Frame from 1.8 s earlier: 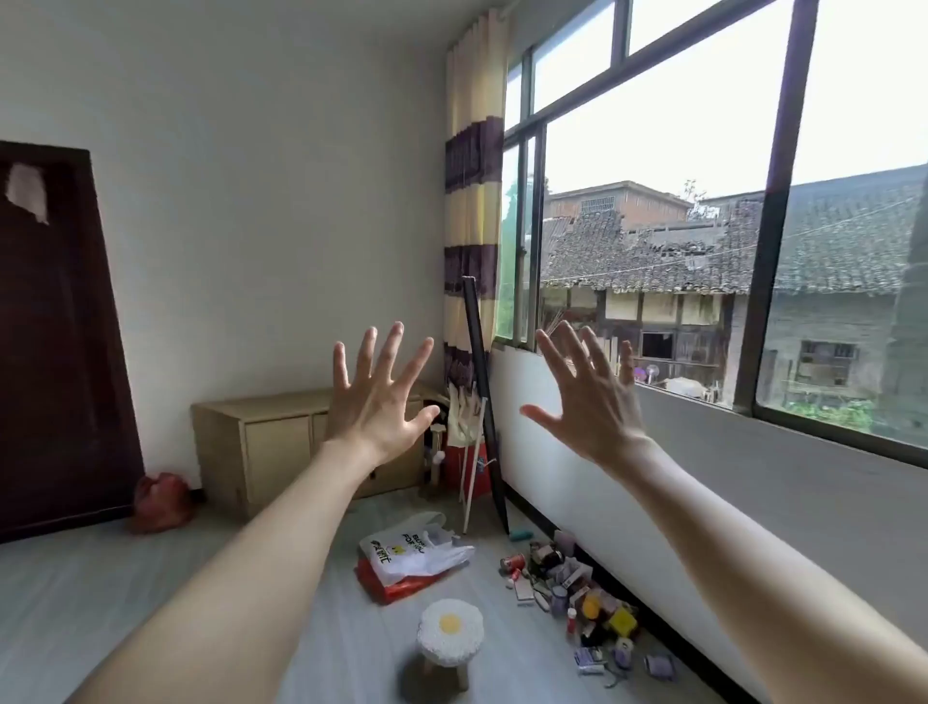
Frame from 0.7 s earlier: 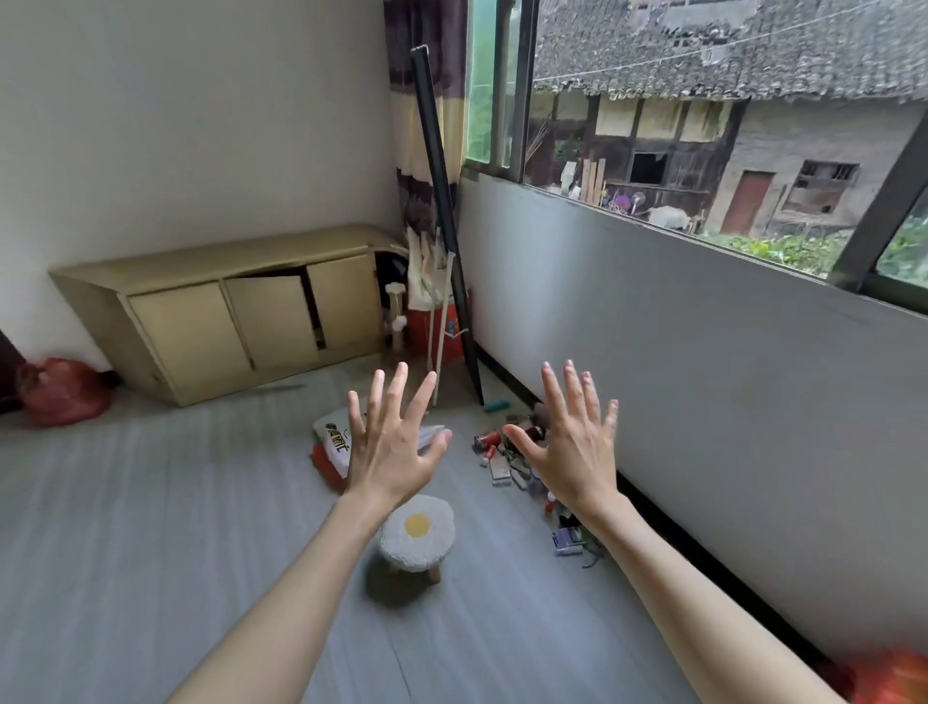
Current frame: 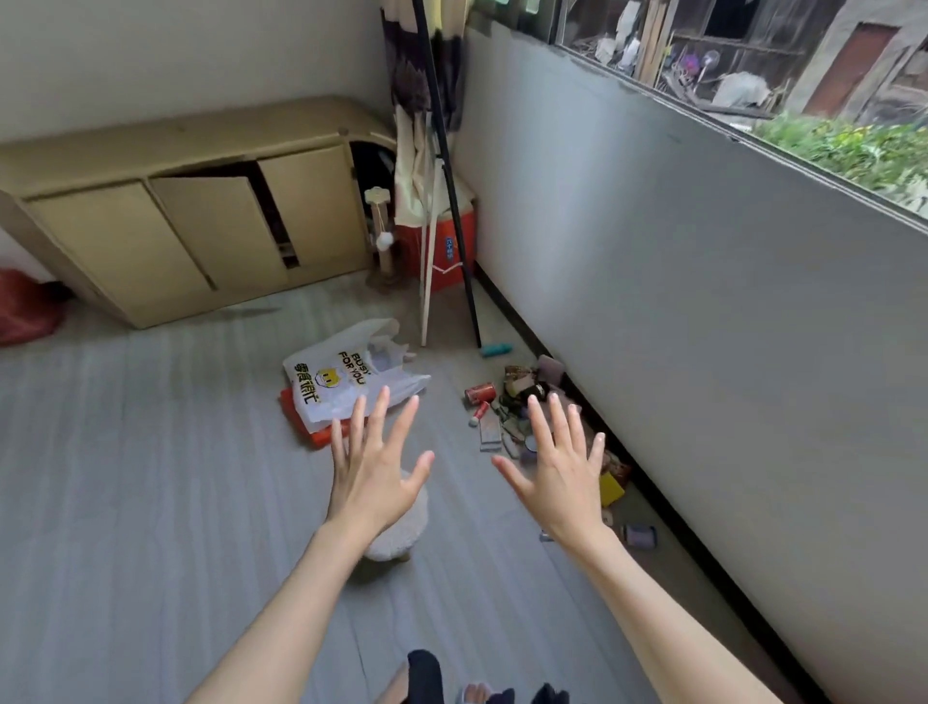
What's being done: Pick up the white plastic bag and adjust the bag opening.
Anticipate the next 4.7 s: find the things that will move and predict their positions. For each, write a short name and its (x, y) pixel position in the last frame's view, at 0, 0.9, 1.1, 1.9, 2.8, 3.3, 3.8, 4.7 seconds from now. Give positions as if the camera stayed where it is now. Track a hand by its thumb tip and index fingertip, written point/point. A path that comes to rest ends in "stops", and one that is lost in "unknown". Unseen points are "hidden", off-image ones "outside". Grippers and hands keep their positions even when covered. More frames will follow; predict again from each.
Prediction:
white printed plastic bag: (345, 375) (345, 375) (345, 375) (345, 375) (345, 375) (360, 361) (397, 347) (440, 313)
left hand: (430, 446)/(409, 391) (470, 289)/(464, 265) (478, 270)/(471, 258) (423, 272)/(426, 274) (430, 385)/(431, 374) (420, 328)/(414, 333) (422, 292)/(424, 293) (455, 261)/(460, 252)
right hand: (496, 451)/(535, 392) (526, 282)/(553, 258) (525, 276)/(549, 255) (460, 288)/(481, 277) (464, 397)/(475, 385) (445, 351)/(454, 346) (422, 308)/(419, 310) (472, 268)/(466, 272)

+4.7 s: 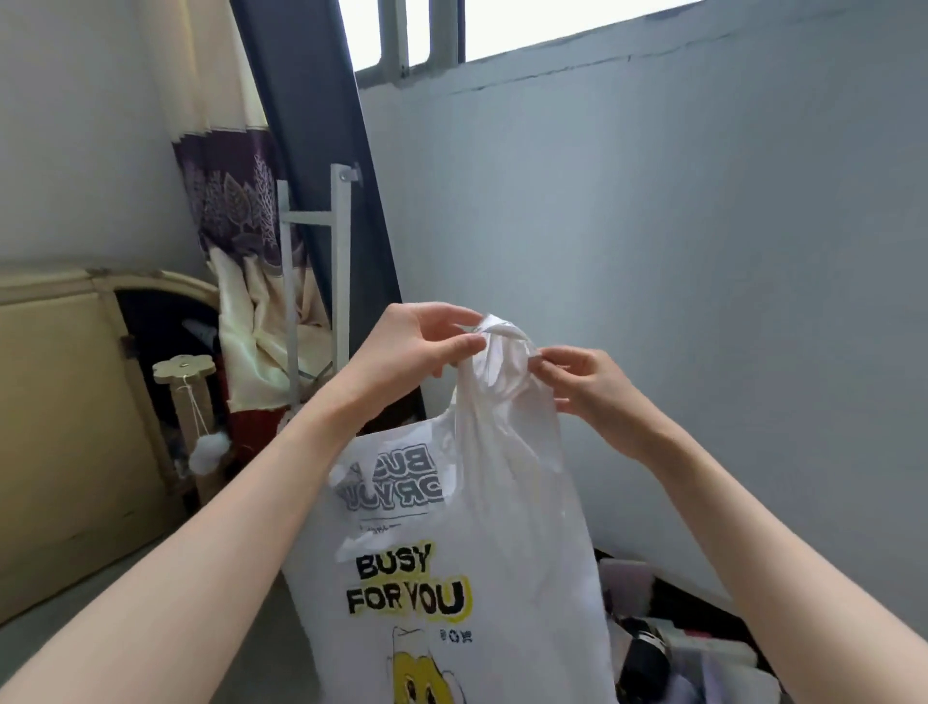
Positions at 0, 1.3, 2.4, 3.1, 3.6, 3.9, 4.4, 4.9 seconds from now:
white printed plastic bag: (450, 544) (487, 668) (417, 651) (462, 677) (484, 691) (479, 665) (551, 650) (491, 621)
left hand: (491, 338)/(489, 316) (488, 501)/(492, 503) (464, 504)/(472, 508) (501, 540)/(493, 495) (486, 512)/(482, 531) (478, 526)/(467, 487) (512, 557)/(497, 500) (474, 499)/(482, 510)
right hand: (524, 362)/(513, 375) (614, 479)/(610, 472) (568, 477)/(570, 496) (537, 488)/(540, 512) (502, 508)/(502, 488) (519, 502)/(525, 536) (555, 476)/(554, 503) (560, 473)/(560, 461)

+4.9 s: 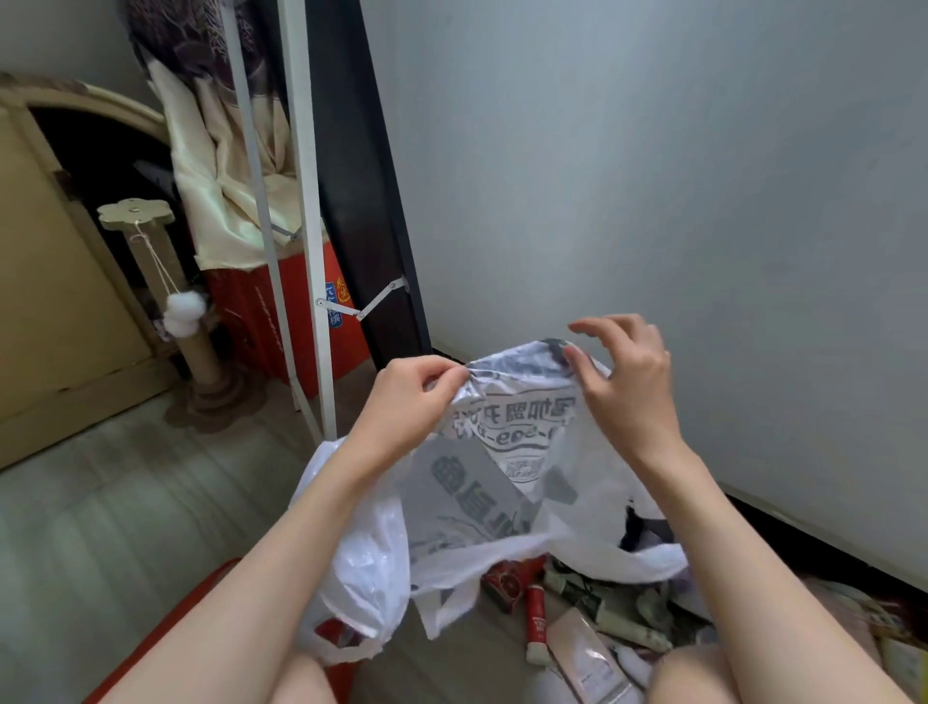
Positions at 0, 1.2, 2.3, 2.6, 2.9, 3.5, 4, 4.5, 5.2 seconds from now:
white printed plastic bag: (478, 486) (529, 504) (500, 552) (498, 538) (517, 539) (450, 570) (457, 555) (488, 551) (505, 547)
left hand: (466, 366)/(475, 379) (476, 414)/(478, 335) (417, 375)/(426, 355) (471, 442)/(475, 365) (467, 412)/(475, 390) (425, 379)/(427, 385) (470, 420)/(465, 356) (429, 382)/(439, 386) (391, 362)/(388, 350)
right hand: (569, 342)/(571, 329) (564, 366)/(533, 384) (526, 383)/(521, 409) (519, 388)/(520, 396) (532, 387)/(538, 411) (433, 416)/(424, 403) (505, 363)/(511, 405) (522, 373)/(526, 366) (546, 357)/(560, 394)

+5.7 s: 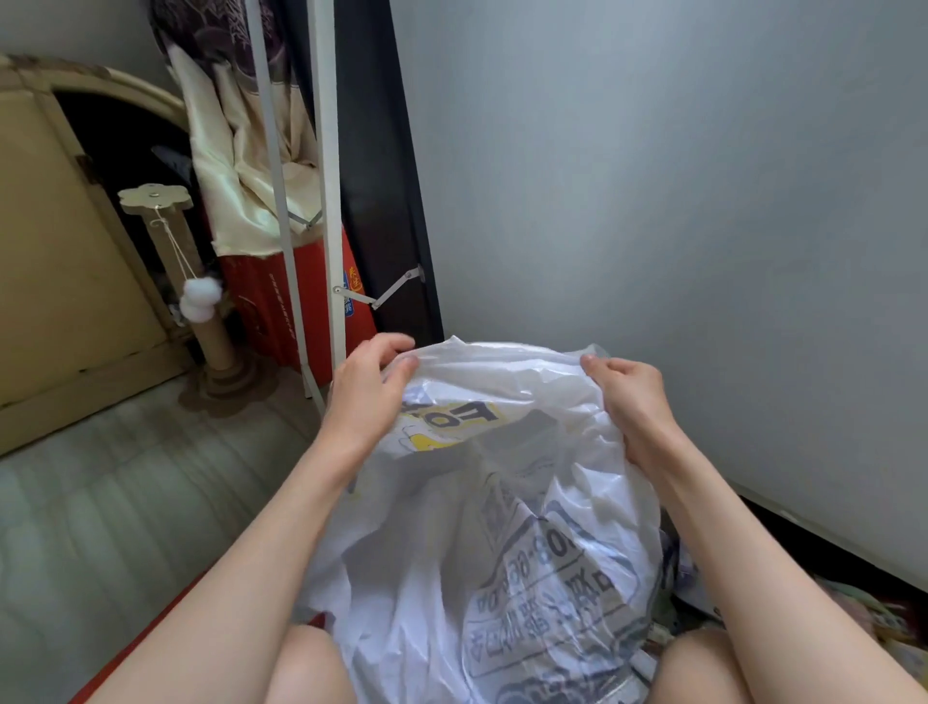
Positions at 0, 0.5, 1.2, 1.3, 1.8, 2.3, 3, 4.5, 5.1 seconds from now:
white printed plastic bag: (486, 530) (500, 554) (480, 542) (485, 549) (459, 543) (494, 541) (492, 550) (448, 513) (409, 582)
left hand: (414, 351)/(416, 340) (470, 386)/(490, 378) (419, 365)/(433, 364) (425, 364)/(439, 370) (455, 388)/(448, 382) (421, 377)/(430, 391) (483, 380)/(481, 372) (359, 360)/(373, 352) (439, 588)/(436, 555)
right hand: (581, 357)/(570, 385) (560, 357)/(555, 372) (578, 356)/(575, 382) (573, 372)/(575, 397) (517, 373)/(508, 386) (570, 363)/(586, 399) (580, 364)/(572, 382) (540, 386)/(556, 376) (424, 466)/(430, 460)

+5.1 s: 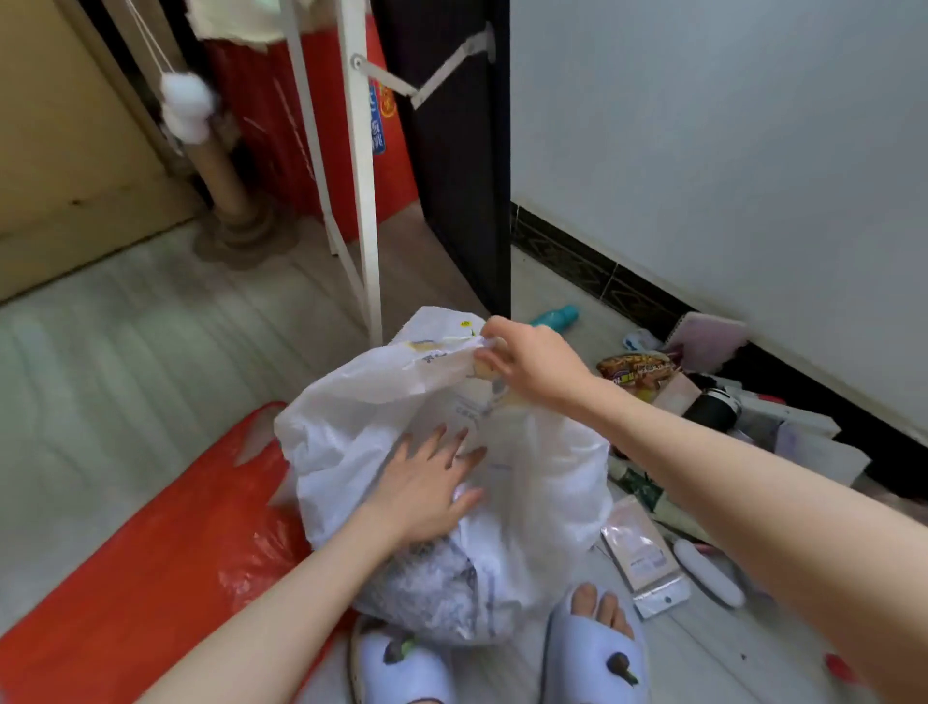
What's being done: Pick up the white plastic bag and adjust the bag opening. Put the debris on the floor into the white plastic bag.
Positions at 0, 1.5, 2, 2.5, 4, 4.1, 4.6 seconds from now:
white printed plastic bag: (450, 472) (382, 452) (372, 460) stops
red food can: hidden (560, 456) (560, 456) (571, 449) (436, 427) stops
red tube with white cap: hidden (585, 503) (585, 503) (587, 500) (469, 434) (468, 440) (467, 451)
left hand: (486, 483)/(482, 443) (472, 482)/(466, 448) (578, 510)/(583, 465) (578, 476)/(571, 422) (455, 447)/(425, 421) (456, 455)/(429, 424) (539, 513)/(544, 477)
right hand: (476, 342)/(483, 335) (509, 402)/(513, 345) (649, 525)/(657, 492) (582, 515)/(602, 516) (468, 441)/(471, 431) (468, 453)/(465, 450) (629, 509)/(625, 477)

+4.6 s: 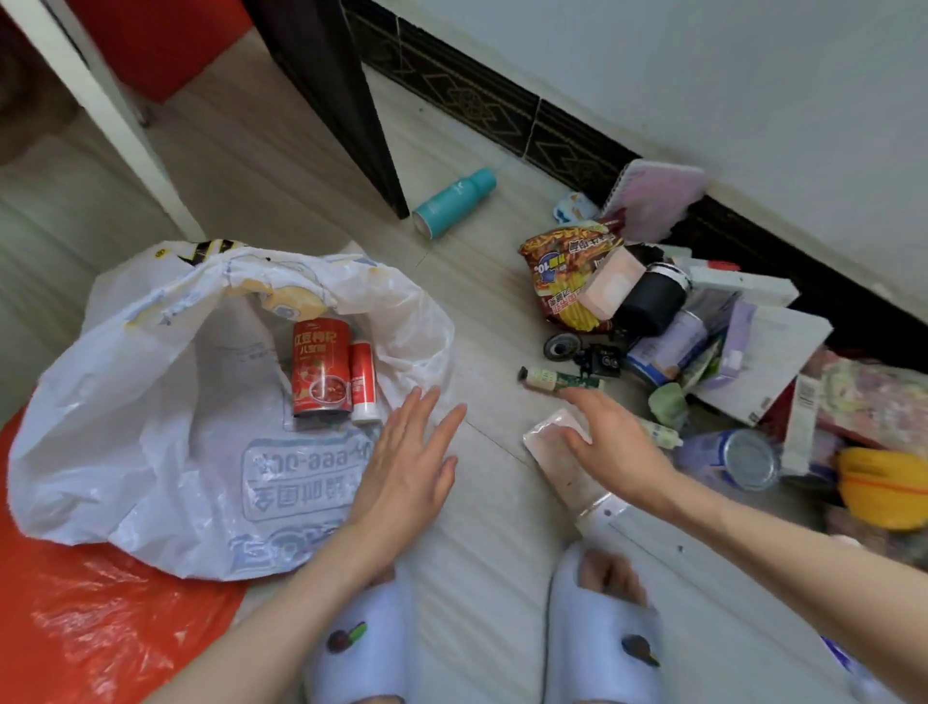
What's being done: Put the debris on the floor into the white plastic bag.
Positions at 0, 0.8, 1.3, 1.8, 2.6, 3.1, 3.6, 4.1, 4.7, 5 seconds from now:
dark green cream tube: (561, 382) (550, 388) (312, 407) (282, 370) (283, 381) (283, 381) (283, 381) (283, 381) hidden hidden
pale yellow cream tube: (657, 433) (604, 422) (426, 402) (369, 355) (376, 346) stops
pink packet in clear wrapper: (570, 466) (570, 466) (570, 466) (570, 466) (570, 466) (564, 459) (553, 447) (371, 413) (284, 368) (273, 384)
white brush with pink handle: (640, 469) (640, 469) (640, 469) (640, 469) (622, 457) (623, 458) (624, 439) (473, 423) (351, 380) (356, 373)
left hand: (450, 454)/(456, 405) (523, 401)/(523, 380) (307, 443)/(298, 423) (302, 404)/(281, 377) (536, 459)/(564, 420) (518, 498)/(532, 438) (508, 478)/(537, 419) (375, 455)/(343, 400) (331, 417)/(284, 381) (385, 437)/(366, 379)
right hand: (561, 427)/(556, 388) (635, 474)/(643, 450) (428, 415)/(440, 414) (369, 382)/(376, 351) (641, 508)/(631, 472) (635, 503)/(631, 474) (609, 447)/(618, 422) (463, 397)/(455, 411) (382, 353)/(378, 366) (459, 362)/(459, 349)

